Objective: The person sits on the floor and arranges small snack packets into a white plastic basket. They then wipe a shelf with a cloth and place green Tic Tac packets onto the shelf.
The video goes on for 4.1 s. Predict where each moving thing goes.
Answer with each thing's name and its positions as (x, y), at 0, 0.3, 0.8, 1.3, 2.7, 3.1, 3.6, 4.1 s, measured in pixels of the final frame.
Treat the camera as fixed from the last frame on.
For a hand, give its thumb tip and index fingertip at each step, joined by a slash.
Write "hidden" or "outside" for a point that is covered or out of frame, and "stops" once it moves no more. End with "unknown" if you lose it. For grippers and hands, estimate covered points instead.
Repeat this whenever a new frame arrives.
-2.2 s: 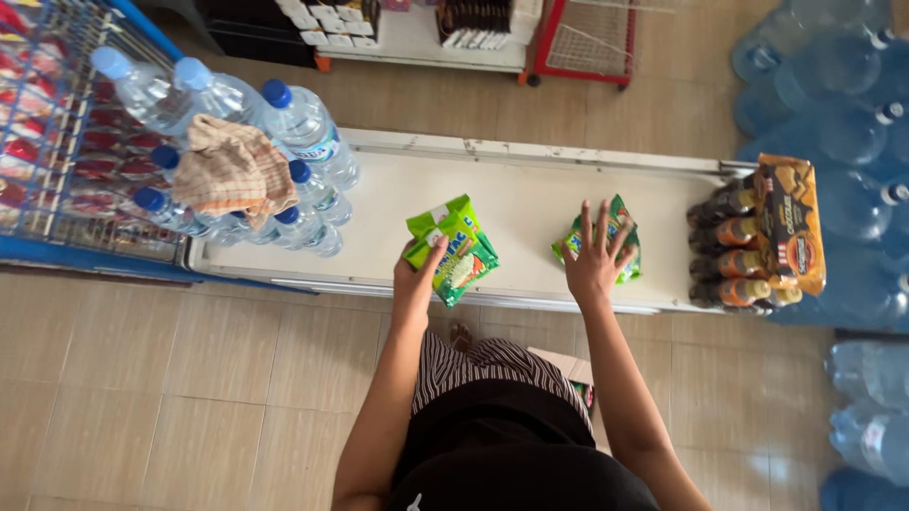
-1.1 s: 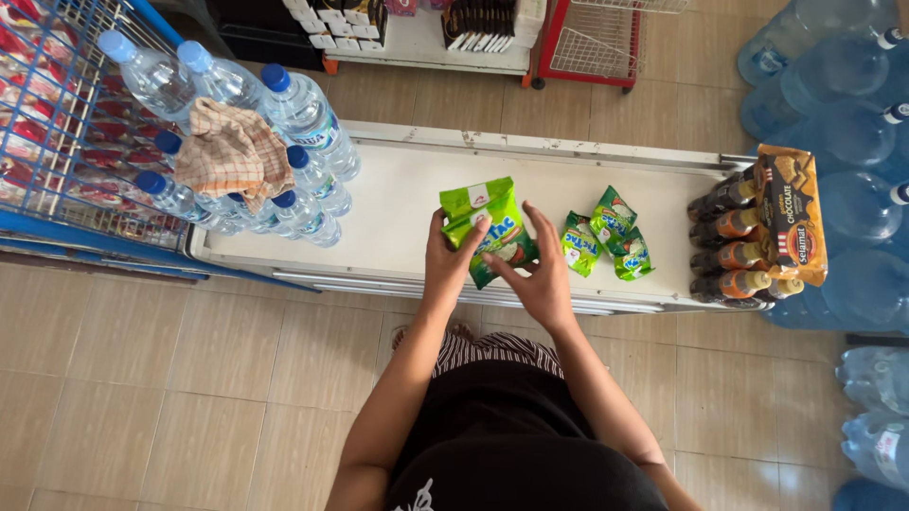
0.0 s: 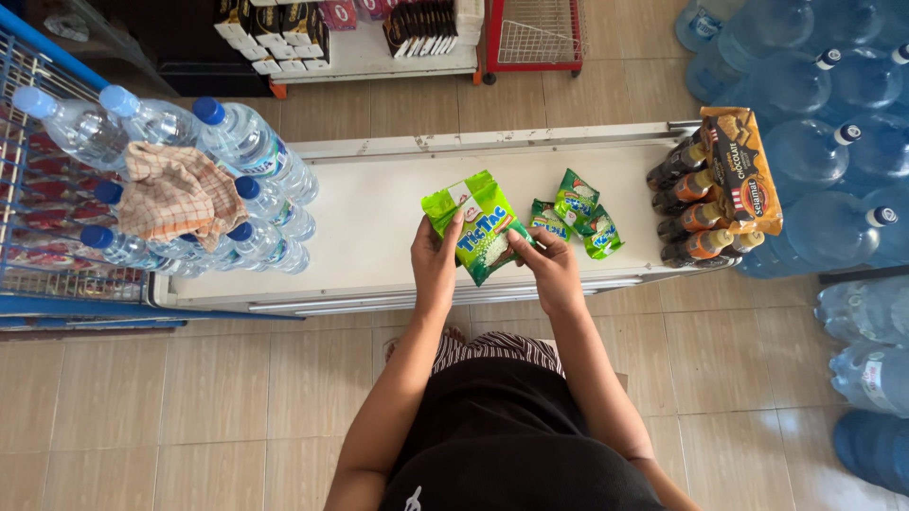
green Tic Tac snack packet: (481, 234) (474, 228) (418, 194) (346, 207) (323, 208) (385, 144) (353, 167) (347, 164)
green Tic Tac snack packet: (457, 202) (423, 202) (355, 211) (274, 207) (250, 211) (249, 220) (203, 243) (200, 250)
left hand: (457, 216)/(459, 209) (429, 209)/(429, 203) (358, 212)/(366, 200) (328, 225)/(308, 205) (306, 232)/(279, 210) (280, 235)/(265, 222) (233, 258)/(218, 242) (229, 265)/(221, 249)
right hand: (514, 237)/(509, 239) (510, 228)/(505, 234) (452, 206)/(449, 202) (384, 202)/(384, 203) (376, 190)/(371, 192) (418, 157)/(418, 157) (373, 168)/(374, 170) (355, 179)/(369, 180)

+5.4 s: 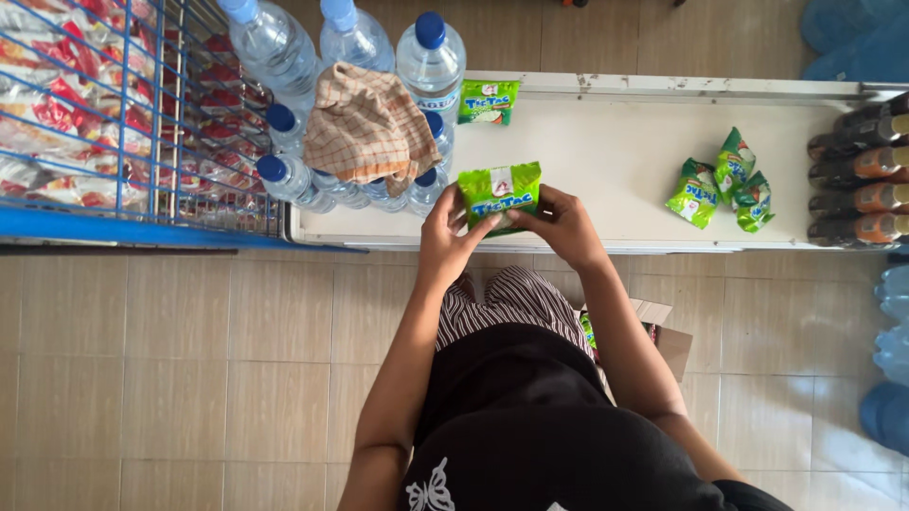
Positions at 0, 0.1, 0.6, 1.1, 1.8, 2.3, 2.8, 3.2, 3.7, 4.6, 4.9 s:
green Tic Tac snack packet: (500, 197) (512, 180) (485, 118) stops
green Tic Tac snack packet: (753, 203) (753, 203) (753, 203) (753, 203) (753, 203) (767, 209) (679, 176) (641, 169) (605, 164) (599, 172) (571, 166)
left hand: (497, 217)/(474, 181) (493, 213)/(465, 171) (455, 204)/(449, 180) (450, 209)/(449, 188) (585, 188)/(589, 173) (638, 204)/(639, 193) (671, 178)/(653, 180) (611, 161)/(617, 164) (560, 159)/(561, 163) (563, 191)/(553, 187) (542, 197)/(536, 190)
right hand: (515, 217)/(514, 201) (519, 200)/(520, 190) (492, 136)/(503, 123) (494, 133)/(510, 124) (632, 205)/(671, 192) (752, 229)/(775, 217) (717, 209)/(748, 166) (674, 181)/(671, 176) (653, 160)/(647, 159) (639, 158)/(631, 162) (622, 175)/(609, 161)

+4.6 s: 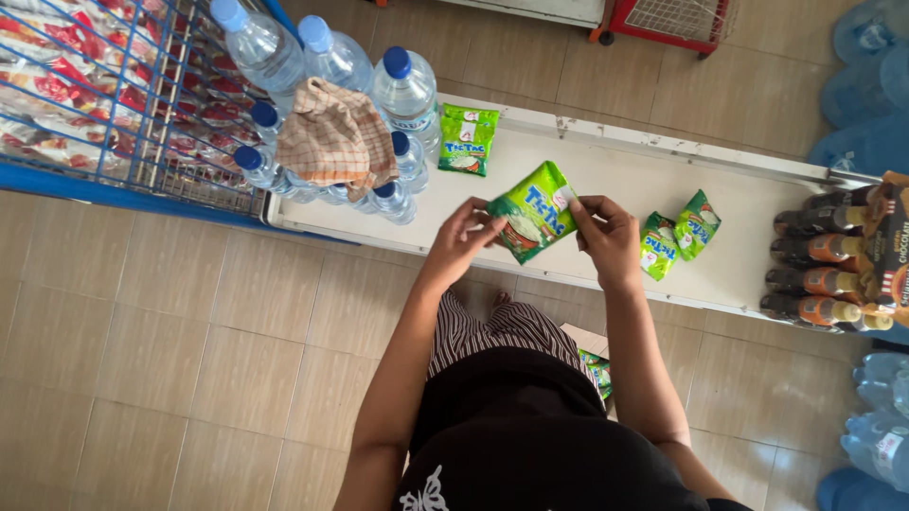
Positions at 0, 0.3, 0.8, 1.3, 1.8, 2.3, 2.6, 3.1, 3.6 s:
green Tic Tac snack packet: (535, 212) (512, 201) (489, 182) (463, 160) (464, 157) stops
left hand: (499, 224)/(495, 218) (483, 225)/(482, 218) (469, 234)/(449, 205) (471, 206)/(445, 167) (471, 200)/(448, 163) (469, 198)/(445, 164) (468, 194)/(442, 162) (467, 191)/(442, 158) (470, 200)/(448, 161)
right hand: (574, 205)/(570, 208) (557, 218)/(551, 202) (495, 202)/(504, 193) (465, 178)/(479, 172) (471, 174)/(494, 145) (468, 172)/(493, 149) (463, 173)/(492, 140) (467, 166)/(496, 141) (480, 179)/(517, 157)

